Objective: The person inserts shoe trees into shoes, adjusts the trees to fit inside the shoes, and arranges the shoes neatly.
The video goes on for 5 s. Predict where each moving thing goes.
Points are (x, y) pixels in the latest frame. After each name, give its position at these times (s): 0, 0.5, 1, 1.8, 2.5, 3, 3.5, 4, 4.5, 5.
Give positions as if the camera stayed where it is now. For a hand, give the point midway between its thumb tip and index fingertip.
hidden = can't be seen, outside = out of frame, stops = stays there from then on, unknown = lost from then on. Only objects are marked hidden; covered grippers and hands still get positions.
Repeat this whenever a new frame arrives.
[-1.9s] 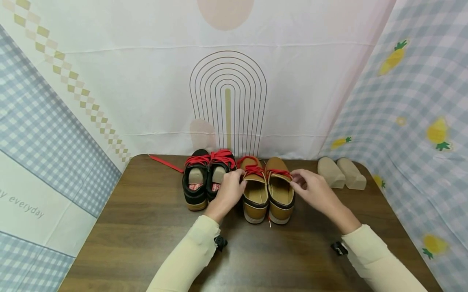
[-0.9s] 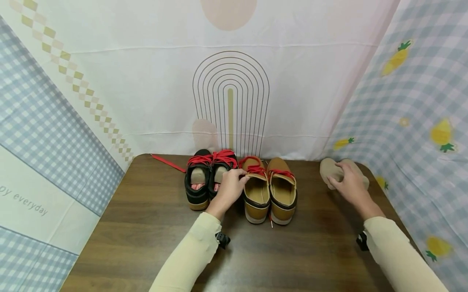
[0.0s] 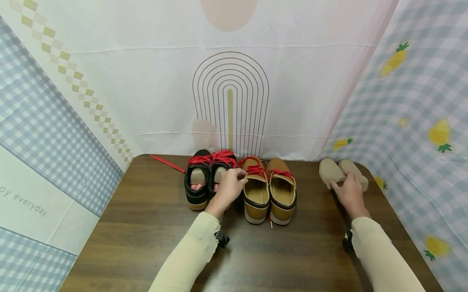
beige foam shoe tree: (331, 173) (331, 172) (331, 172) (330, 173) (329, 174) (327, 174) (322, 173) (320, 173) (313, 174) (305, 178)
right hand: (340, 177) (339, 178) (339, 177) (339, 177) (339, 179) (338, 179) (336, 179) (333, 179) (326, 179) (319, 182)

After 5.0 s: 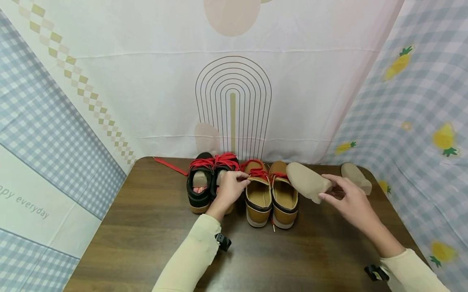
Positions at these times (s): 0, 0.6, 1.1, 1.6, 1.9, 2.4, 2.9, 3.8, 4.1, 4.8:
beige foam shoe tree: (308, 182) (296, 187) (288, 194) (284, 198) (279, 200) (272, 202) (267, 199) (261, 197) stops
right hand: (322, 186) (311, 190) (302, 194) (297, 197) (292, 199) (284, 202) (277, 199) (268, 195) (267, 193) (265, 192)

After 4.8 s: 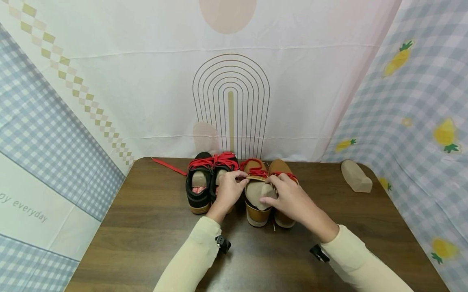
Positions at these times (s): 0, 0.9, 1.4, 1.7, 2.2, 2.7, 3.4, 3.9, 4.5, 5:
right hand: (264, 192) (263, 192) (262, 190) (260, 190) (257, 190) (257, 189) (256, 188) (257, 187) (261, 181) (259, 181)

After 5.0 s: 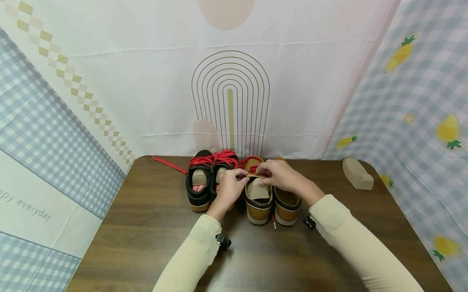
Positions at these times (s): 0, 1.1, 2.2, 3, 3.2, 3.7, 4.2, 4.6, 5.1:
left hand: (251, 176) (251, 176) (250, 175) (251, 176) (251, 176) (252, 177) (251, 177) (250, 176) (260, 171)
right hand: (259, 179) (257, 180) (257, 179) (258, 178) (258, 179) (265, 181) (283, 182) (301, 179) (320, 177)

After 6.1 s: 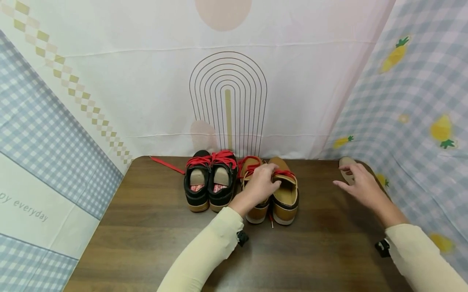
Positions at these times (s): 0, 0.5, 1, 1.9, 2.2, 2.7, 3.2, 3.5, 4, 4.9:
right hand: (338, 176) (344, 174) (355, 174) (362, 175) (363, 175) (362, 175) (363, 176) (362, 177) (364, 177) (358, 178)

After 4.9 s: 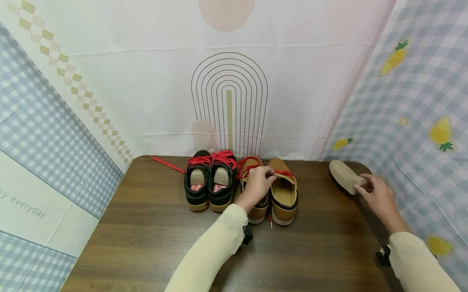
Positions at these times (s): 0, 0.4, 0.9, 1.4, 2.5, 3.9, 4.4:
beige foam shoe tree: (346, 177) (343, 177) (336, 175) (331, 177) (321, 188) (301, 199) (296, 198)
right hand: (358, 180) (356, 180) (351, 180) (345, 182) (337, 191) (315, 201) (308, 201)

